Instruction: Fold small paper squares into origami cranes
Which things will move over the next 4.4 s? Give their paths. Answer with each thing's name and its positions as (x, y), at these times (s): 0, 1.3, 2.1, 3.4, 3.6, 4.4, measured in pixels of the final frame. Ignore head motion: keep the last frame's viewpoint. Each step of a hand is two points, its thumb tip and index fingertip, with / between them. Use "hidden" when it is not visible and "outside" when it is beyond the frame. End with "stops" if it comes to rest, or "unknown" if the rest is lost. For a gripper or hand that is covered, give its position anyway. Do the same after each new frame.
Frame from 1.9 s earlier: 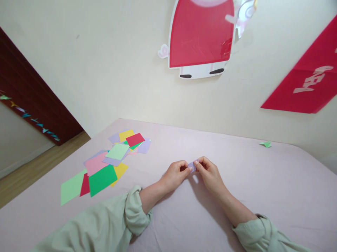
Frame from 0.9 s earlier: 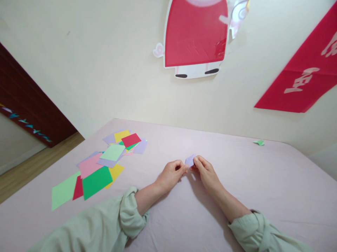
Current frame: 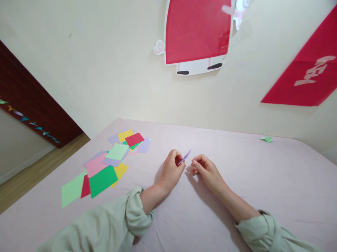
lavender origami paper: (184, 157) (187, 162) (187, 162) (190, 164) (190, 165) (187, 164)
left hand: (181, 163)/(180, 162) (187, 162)/(185, 165) (188, 163)/(186, 167) (191, 164)/(189, 171) (190, 165)/(188, 170) (189, 162)/(186, 165)

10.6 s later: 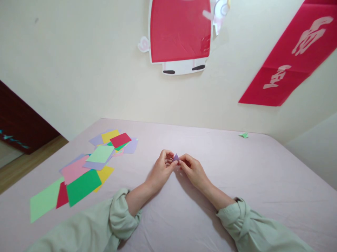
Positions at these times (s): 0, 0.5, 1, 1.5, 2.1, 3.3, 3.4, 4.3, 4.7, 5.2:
left hand: (176, 161)/(173, 156) (177, 163)/(176, 160) (176, 163)/(176, 163) (178, 164)/(178, 166) (178, 162)/(177, 164) stops

